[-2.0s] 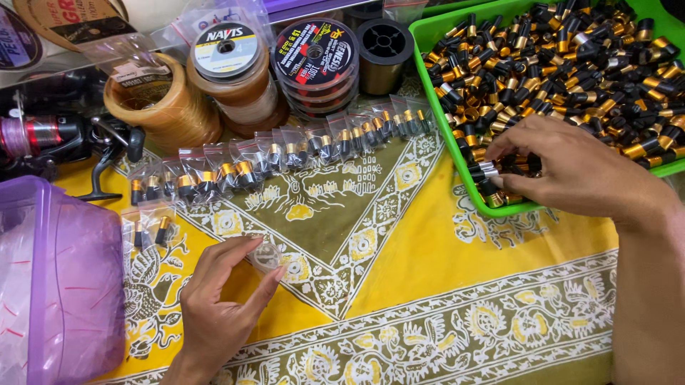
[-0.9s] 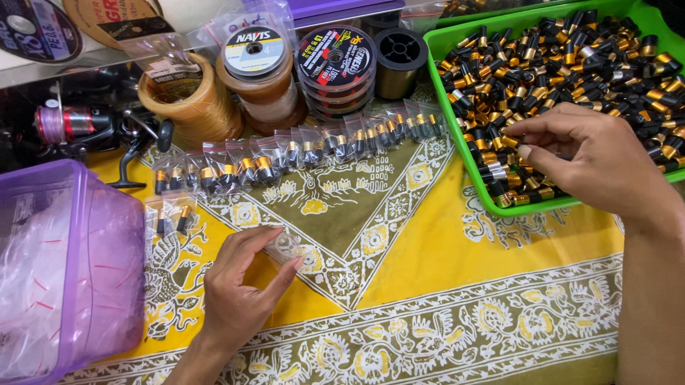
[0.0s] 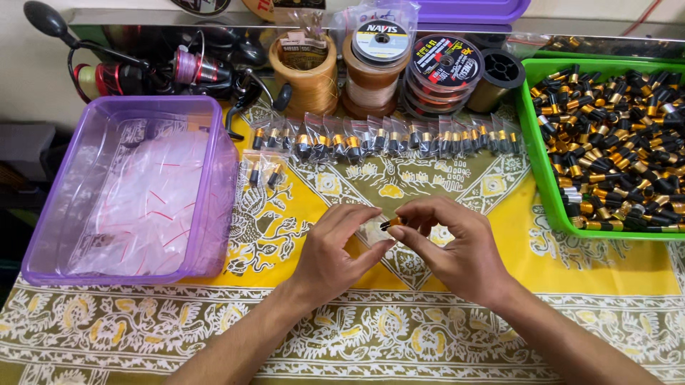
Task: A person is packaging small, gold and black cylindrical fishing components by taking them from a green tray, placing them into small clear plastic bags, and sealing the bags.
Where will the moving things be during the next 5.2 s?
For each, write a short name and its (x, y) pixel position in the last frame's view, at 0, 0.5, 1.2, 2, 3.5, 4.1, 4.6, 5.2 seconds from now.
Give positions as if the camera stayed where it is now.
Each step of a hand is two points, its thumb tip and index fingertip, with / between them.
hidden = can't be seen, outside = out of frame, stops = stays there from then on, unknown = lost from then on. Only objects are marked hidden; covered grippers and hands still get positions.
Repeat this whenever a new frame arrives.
small clear zip bag: (377, 231) (371, 231) (384, 236) (385, 238) (385, 240) (326, 194) (280, 165) hidden
gold and black cylindrical component: (391, 224) (366, 234) (383, 238) (383, 241) hidden (327, 203) hidden hidden
left hand: (392, 243)/(383, 212) (387, 240)/(379, 212) (378, 225)/(383, 218) (379, 224)/(386, 225) (380, 230)/(384, 227) (327, 188)/(323, 177) (275, 156)/(272, 144) (275, 163)/(276, 151)
right hand: (393, 230)/(395, 210) (383, 232)/(379, 225) (398, 230)/(399, 211) (401, 231)/(402, 214) (394, 232)/(397, 236) (393, 233)/(391, 220) (392, 237)/(389, 226) (387, 240)/(385, 230)

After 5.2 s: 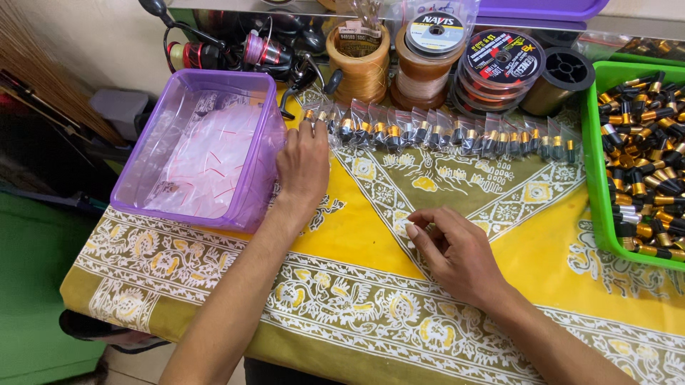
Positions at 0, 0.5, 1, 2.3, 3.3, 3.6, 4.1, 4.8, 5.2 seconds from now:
small clear zip bag: hidden hidden hidden (414, 189) (446, 213) (433, 216) (423, 215) stops
left hand: (319, 144)/(321, 132) (333, 161)/(322, 154) (146, 178)/(173, 158) (415, 197)/(412, 192) (436, 220)/(451, 211) (437, 230)/(440, 202) (433, 225)/(440, 195) (432, 222)/(435, 191) (432, 224)/(427, 191)
right hand: (412, 228)/(411, 219) (409, 233)/(409, 227) (407, 233)/(408, 232) (440, 213)/(431, 203) (445, 218)/(463, 179) (443, 219)/(458, 188) (435, 214)/(430, 220) (448, 213)/(444, 201) (597, 142)/(595, 137)

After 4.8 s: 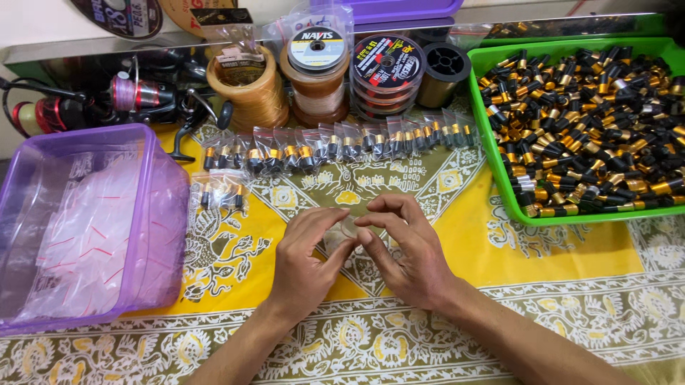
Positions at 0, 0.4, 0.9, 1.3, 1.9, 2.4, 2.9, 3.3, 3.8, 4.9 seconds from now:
small clear zip bag: (340, 236) (343, 231) (346, 234) (345, 231) (336, 235) (338, 237) (345, 242) (345, 249) (360, 249) (361, 253)
gold and black cylindrical component: hidden hidden hidden (514, 122) (379, 241) (366, 228) (351, 238) (343, 251) (361, 255) (368, 259)
left hand: (355, 240)/(349, 209) (356, 241)/(344, 209) (357, 245)/(345, 211) (357, 240)/(346, 209) (353, 241)/(342, 211) (354, 242)/(344, 214) (361, 247)/(352, 220) (367, 254)/(354, 224) (355, 237)/(361, 234) (353, 238)/(365, 239)
right hand: (364, 231)/(358, 218) (479, 129)/(477, 124) (528, 124)/(534, 113) (520, 127)/(523, 118) (380, 245)/(372, 235) (371, 242)/(370, 226) (368, 247)/(361, 228) (362, 256)/(362, 244) (376, 242)/(370, 230) (374, 242)/(370, 241)

